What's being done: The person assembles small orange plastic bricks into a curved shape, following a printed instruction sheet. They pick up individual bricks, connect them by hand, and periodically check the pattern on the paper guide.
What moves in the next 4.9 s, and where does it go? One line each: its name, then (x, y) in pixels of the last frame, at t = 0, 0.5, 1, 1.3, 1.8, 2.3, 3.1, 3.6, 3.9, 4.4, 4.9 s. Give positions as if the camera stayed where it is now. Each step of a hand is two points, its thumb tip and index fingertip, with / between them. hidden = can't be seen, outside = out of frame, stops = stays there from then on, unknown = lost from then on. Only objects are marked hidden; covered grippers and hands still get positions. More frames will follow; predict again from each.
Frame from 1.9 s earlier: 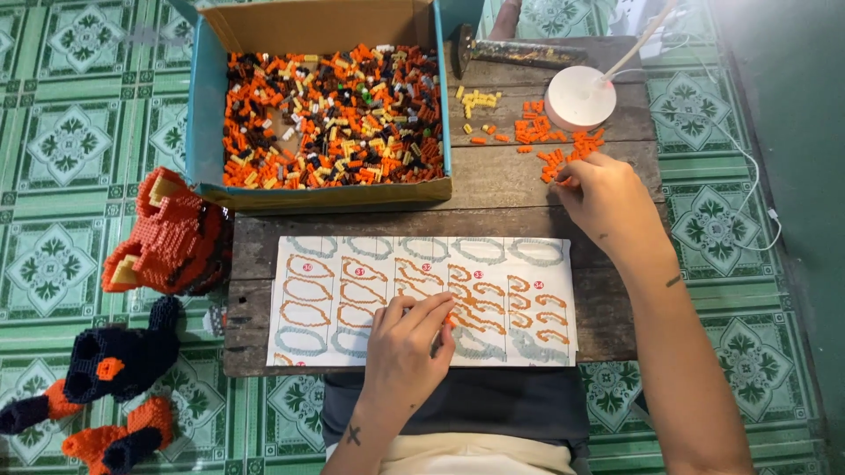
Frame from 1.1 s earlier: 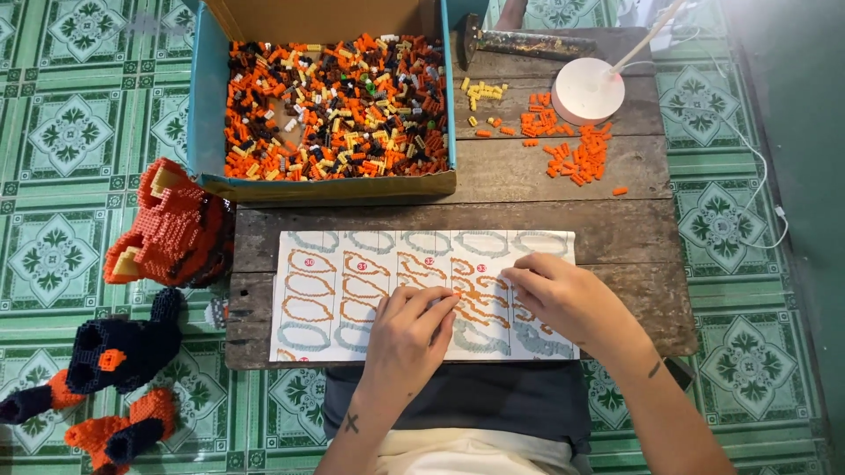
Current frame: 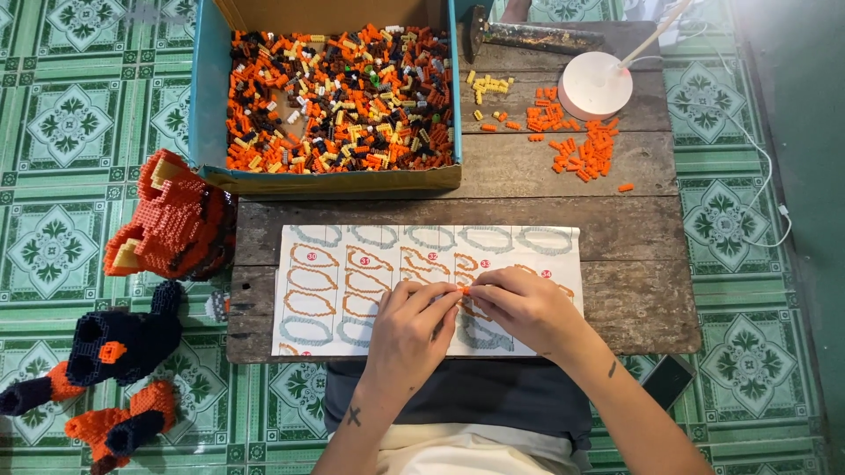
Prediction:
curved orange brick assembly: (461, 290) (462, 288) (467, 290) (471, 292) (468, 309) (466, 320) (466, 315) (467, 319) (470, 320) (470, 322) (479, 323)
small orange brick: hidden hidden hidden hidden hidden (592, 163) (463, 307) (466, 310) (469, 312) hidden hidden
left hand: (453, 310)/(460, 290) (452, 310)/(460, 290) (451, 314)/(460, 291) (461, 304)/(461, 292) (464, 322)/(475, 301) (462, 327)/(459, 306) (464, 324)/(462, 309) (469, 328)/(467, 312) (468, 332)/(467, 311) (472, 336)/(472, 317) (478, 340)/(481, 326)
right hand: (480, 304)/(473, 291) (482, 303)/(476, 293) (475, 310)/(478, 299) (489, 297)/(486, 289) (580, 168)/(576, 156) (585, 167)/(592, 159) (475, 319)/(472, 299) (476, 323)/(473, 305) (479, 324)/(476, 306) (480, 331)/(482, 316) (490, 334)/(489, 317)

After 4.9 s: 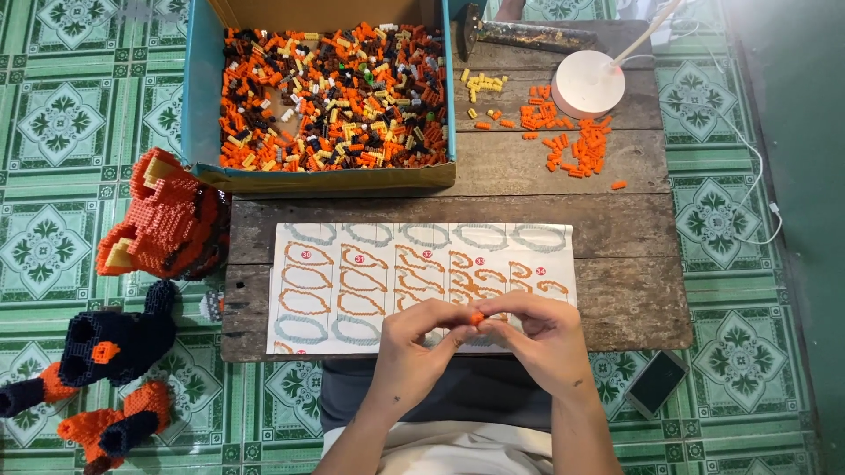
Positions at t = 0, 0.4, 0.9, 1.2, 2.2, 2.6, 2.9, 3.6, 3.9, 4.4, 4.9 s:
curved orange brick assembly: (475, 318) (455, 296) (456, 296) (457, 297) (452, 294) (457, 301) (460, 300) (444, 278) (446, 281) (456, 288) (454, 291)
few small orange bricks: hidden hidden hidden hidden hidden hidden hidden (555, 158) (553, 162) (538, 270) hidden
left hand: (475, 334)/(477, 321) (441, 296)/(437, 271) (439, 298)/(442, 279) (442, 303)/(442, 285) (450, 310)/(449, 286) (457, 314)/(458, 293) (466, 317)/(468, 297) (456, 312)/(461, 293) (462, 315)/(465, 299) (446, 310)/(454, 292) (451, 312)/(454, 297)
right hand: (487, 329)/(485, 312) (482, 314)/(482, 296) (483, 315)/(476, 297) (482, 316)/(476, 300) (492, 314)/(485, 286) (474, 312)/(467, 296) (480, 319)/(473, 301) (573, 164)/(571, 154) (563, 169)/(556, 163) (533, 282)/(526, 264) (501, 310)/(502, 302)

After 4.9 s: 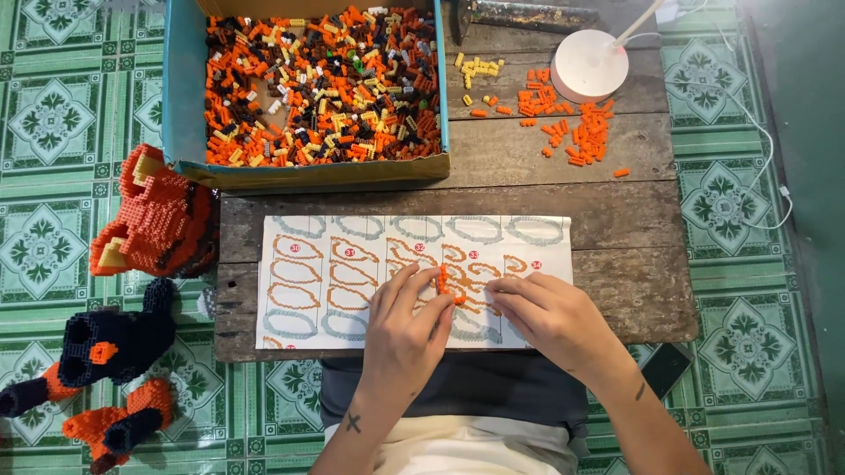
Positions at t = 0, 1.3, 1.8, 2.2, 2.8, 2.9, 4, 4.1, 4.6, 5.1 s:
right hand: (498, 309)/(498, 301) (476, 312)/(481, 308) (474, 313)/(478, 306) (475, 316)/(473, 303) (475, 314)/(472, 306) (472, 317)/(470, 304) (505, 303)/(494, 289) (496, 309)/(493, 300) (482, 313)/(485, 304) (478, 313)/(479, 305)

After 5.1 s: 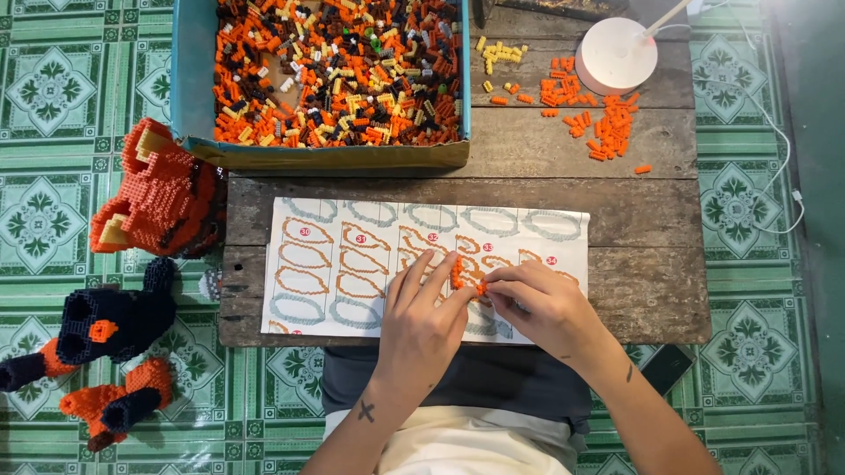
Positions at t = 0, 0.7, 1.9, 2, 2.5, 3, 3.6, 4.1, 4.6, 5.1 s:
left hand: (461, 306)/(470, 287) (462, 304)/(472, 282) (466, 307)/(478, 281) (466, 306)/(478, 281) (466, 305)/(475, 286) (465, 307)/(475, 285) (463, 306)/(473, 284) (475, 301)/(477, 288) (465, 313)/(468, 299) (471, 309)/(438, 264)

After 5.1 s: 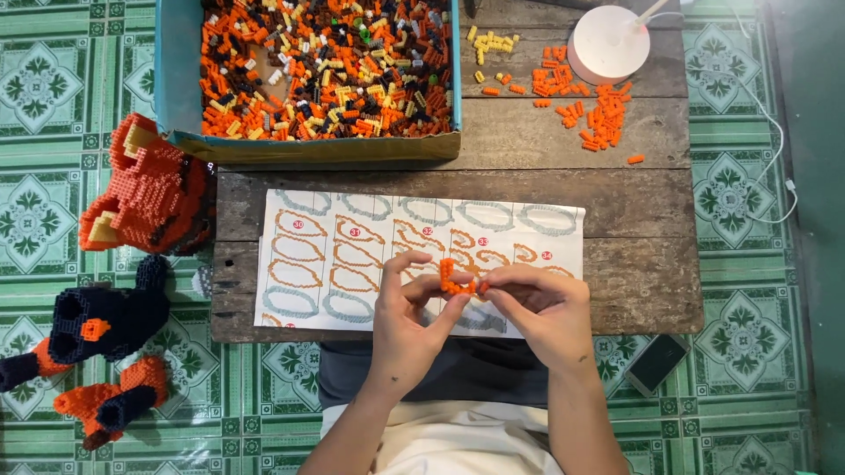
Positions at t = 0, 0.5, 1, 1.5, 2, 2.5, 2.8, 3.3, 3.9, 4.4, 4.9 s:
curved orange brick assembly: (453, 284) (454, 289) (454, 293) (450, 288) (432, 269) (438, 274) (441, 262) (452, 260) stops
small orange brick: (635, 160) (635, 160) (635, 160) (635, 160) (630, 159) (629, 182) (581, 213) (498, 268) (474, 269) stops
left hand: (465, 303)/(431, 258) (465, 308)/(446, 276) (465, 312)/(446, 283) (459, 301)/(445, 257) (455, 283)/(456, 258) (447, 287)/(459, 261) (450, 290)/(465, 268) (458, 290)/(473, 276) stops
right hand: (491, 299)/(493, 281) (484, 300)/(486, 283) (484, 302)/(485, 286) (500, 295)/(501, 279) (640, 182)/(631, 154) (631, 200)/(626, 172) (536, 278)/(533, 261) (502, 275)/(494, 271) (481, 277)/(478, 275) (478, 278)/(474, 272) (472, 276)/(467, 268)

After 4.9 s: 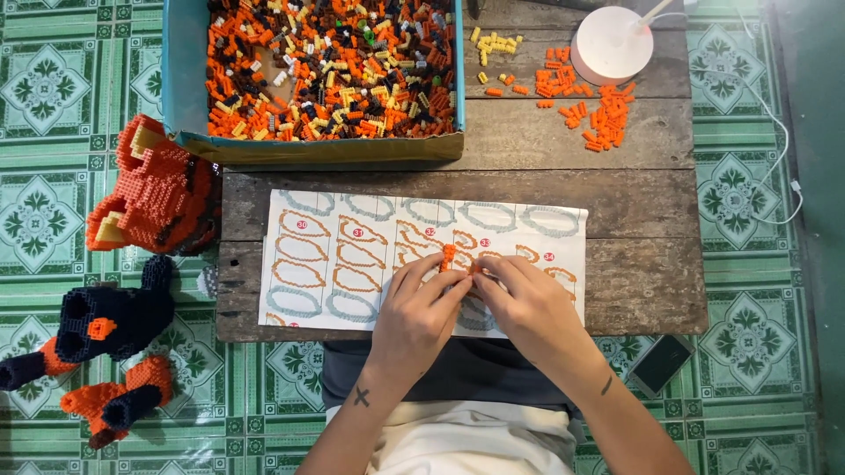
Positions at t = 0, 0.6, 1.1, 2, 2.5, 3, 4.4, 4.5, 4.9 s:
curved orange brick assembly: (453, 260) (454, 261) (469, 265) (461, 265) (451, 260) (451, 262) (441, 305) (442, 307) (449, 315)
small orange brick: hidden hidden hidden hidden hidden hidden (513, 284) (516, 279) (500, 295)
left hand: (462, 294)/(474, 277) (461, 288)/(471, 274) (468, 285)/(473, 271) (458, 289)/(465, 270) (453, 292)/(465, 277) (469, 285)/(465, 275) (460, 310)/(461, 285) (462, 313)/(462, 294) (471, 318)/(471, 303)
right hand: (475, 278)/(470, 270) (496, 280)/(483, 263) (566, 174)/(574, 165) (566, 72)/(561, 70) (566, 74)/(574, 67) (535, 237)/(528, 222) (521, 292)/(522, 277) (520, 293)/(523, 268) (507, 308)/(508, 291)

